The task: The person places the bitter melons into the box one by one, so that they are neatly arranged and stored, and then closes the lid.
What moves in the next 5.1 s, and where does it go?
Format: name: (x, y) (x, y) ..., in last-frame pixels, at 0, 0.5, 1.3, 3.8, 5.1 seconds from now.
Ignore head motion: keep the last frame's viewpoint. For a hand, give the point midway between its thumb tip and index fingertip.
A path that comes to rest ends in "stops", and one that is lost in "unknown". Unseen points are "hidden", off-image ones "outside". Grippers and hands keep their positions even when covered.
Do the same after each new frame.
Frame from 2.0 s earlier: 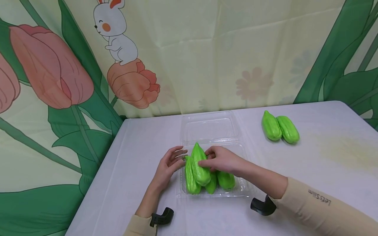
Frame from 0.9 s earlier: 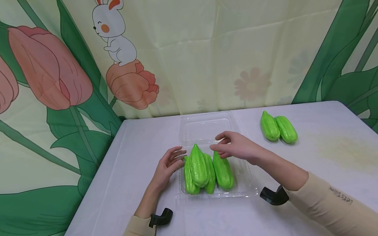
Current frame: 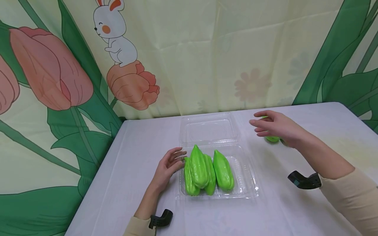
green bitter melon: (287, 131) (287, 131) (287, 131) hidden (256, 129)
right hand: (255, 118) (273, 113) (294, 112) unknown

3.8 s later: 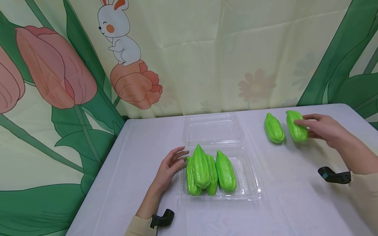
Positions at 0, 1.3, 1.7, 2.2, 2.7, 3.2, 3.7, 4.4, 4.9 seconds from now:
green bitter melon: hidden (260, 129) (249, 137) (238, 147) (228, 159) (220, 165) (219, 167) stops

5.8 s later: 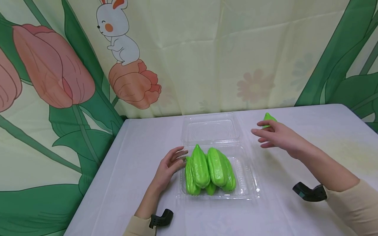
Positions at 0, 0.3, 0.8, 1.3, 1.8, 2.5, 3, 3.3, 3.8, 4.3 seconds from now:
green bitter melon: (270, 121) (270, 121) (270, 121) (270, 121) (270, 121) (273, 128) stops
right hand: (258, 128) (267, 124) (277, 121) (285, 120) (285, 119) (282, 120) (279, 123) stops

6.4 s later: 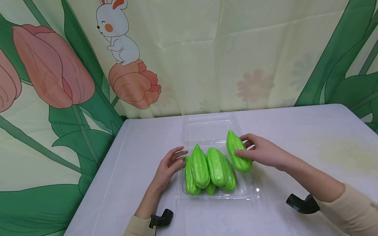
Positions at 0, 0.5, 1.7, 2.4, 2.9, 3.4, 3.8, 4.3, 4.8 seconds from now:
green bitter melon: (239, 152) (234, 160) (237, 164) (238, 165) (239, 168) (239, 170) stops
right hand: (239, 148) (234, 154) (241, 153) (238, 150) (237, 155) (238, 155) (236, 159) stops

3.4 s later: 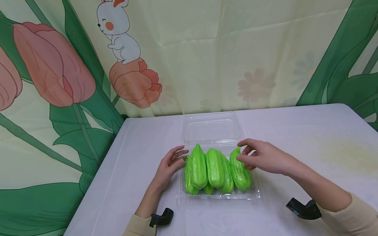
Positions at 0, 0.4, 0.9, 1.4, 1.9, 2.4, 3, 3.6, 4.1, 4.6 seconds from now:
right hand: (239, 155) (237, 159) (235, 159) (236, 160) (239, 148) (243, 142) (251, 130) (250, 130) (247, 135) (245, 137)

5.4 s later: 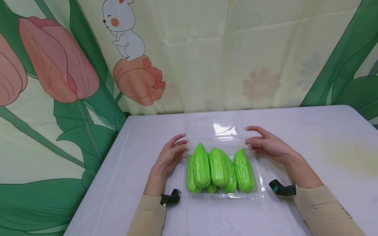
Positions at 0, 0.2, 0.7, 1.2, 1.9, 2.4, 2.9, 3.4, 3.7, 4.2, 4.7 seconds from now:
clear plastic clamshell box: (220, 160) (220, 157) (220, 157) (224, 169) (228, 166) (227, 162) (224, 159) (221, 154) stops
right hand: (249, 135) (249, 135) (250, 138) (251, 143) (256, 142) (258, 140) (255, 136) (258, 139) (261, 156) (261, 169) (261, 171)

